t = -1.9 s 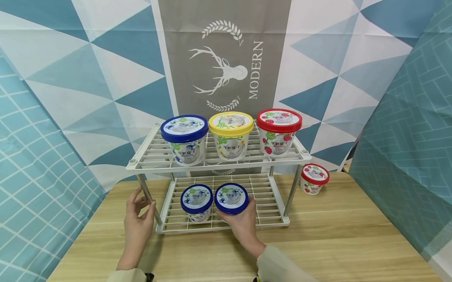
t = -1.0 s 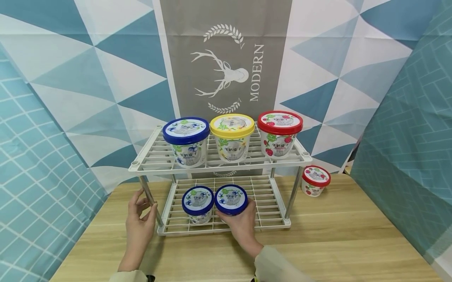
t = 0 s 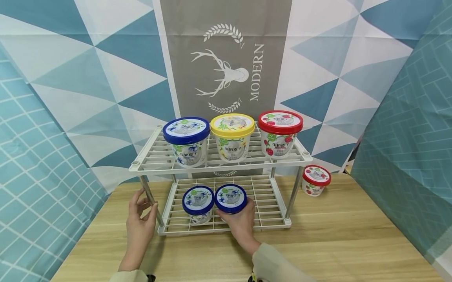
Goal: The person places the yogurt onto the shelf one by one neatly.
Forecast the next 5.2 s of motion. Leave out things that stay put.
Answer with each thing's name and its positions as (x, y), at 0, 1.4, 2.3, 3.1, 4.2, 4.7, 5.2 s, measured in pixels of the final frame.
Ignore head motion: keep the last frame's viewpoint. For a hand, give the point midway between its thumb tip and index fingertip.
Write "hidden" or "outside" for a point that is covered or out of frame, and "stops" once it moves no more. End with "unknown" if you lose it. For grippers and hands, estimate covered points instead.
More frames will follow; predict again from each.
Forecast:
right hand: (226, 206) (228, 213) (232, 212) (259, 211) (319, 204) (325, 194) (323, 190)

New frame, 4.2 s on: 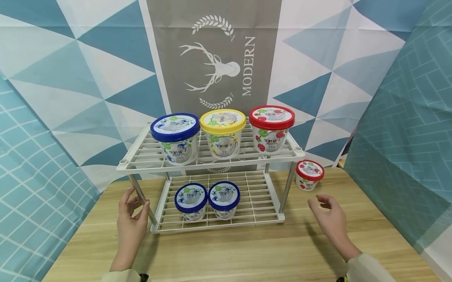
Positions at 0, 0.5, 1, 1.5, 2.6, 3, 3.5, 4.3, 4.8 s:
red-lidded yogurt tub: (309, 175) (309, 175) (309, 175) (309, 174) (309, 174) (310, 175) (310, 178) (318, 187) (318, 193)
right hand: (312, 199) (318, 189) (316, 185) (310, 183) (310, 175) (310, 175) (312, 179) (321, 189) (321, 194)

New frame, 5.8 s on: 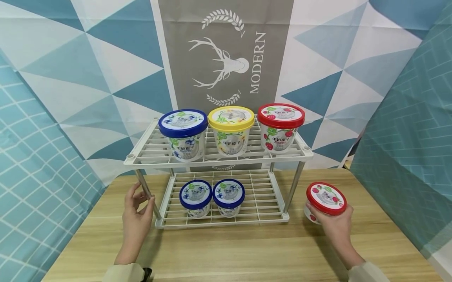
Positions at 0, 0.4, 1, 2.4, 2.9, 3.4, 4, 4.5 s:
red-lidded yogurt tub: (325, 202) (325, 203) (322, 207) (306, 214) (304, 215) (301, 216) (294, 215) (288, 213)
right hand: (326, 203) (327, 204) (322, 209) (306, 216) (302, 216) (299, 218) (292, 217) (285, 214)

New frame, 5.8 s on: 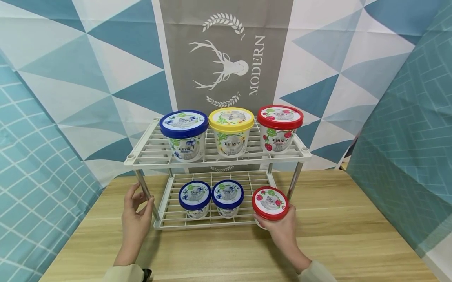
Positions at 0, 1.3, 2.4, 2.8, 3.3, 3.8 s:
red-lidded yogurt tub: (269, 207) (262, 199) (260, 198) (260, 197) (260, 197) hidden
right hand: (267, 209) (259, 201) (257, 199) (257, 199) (256, 203) unknown

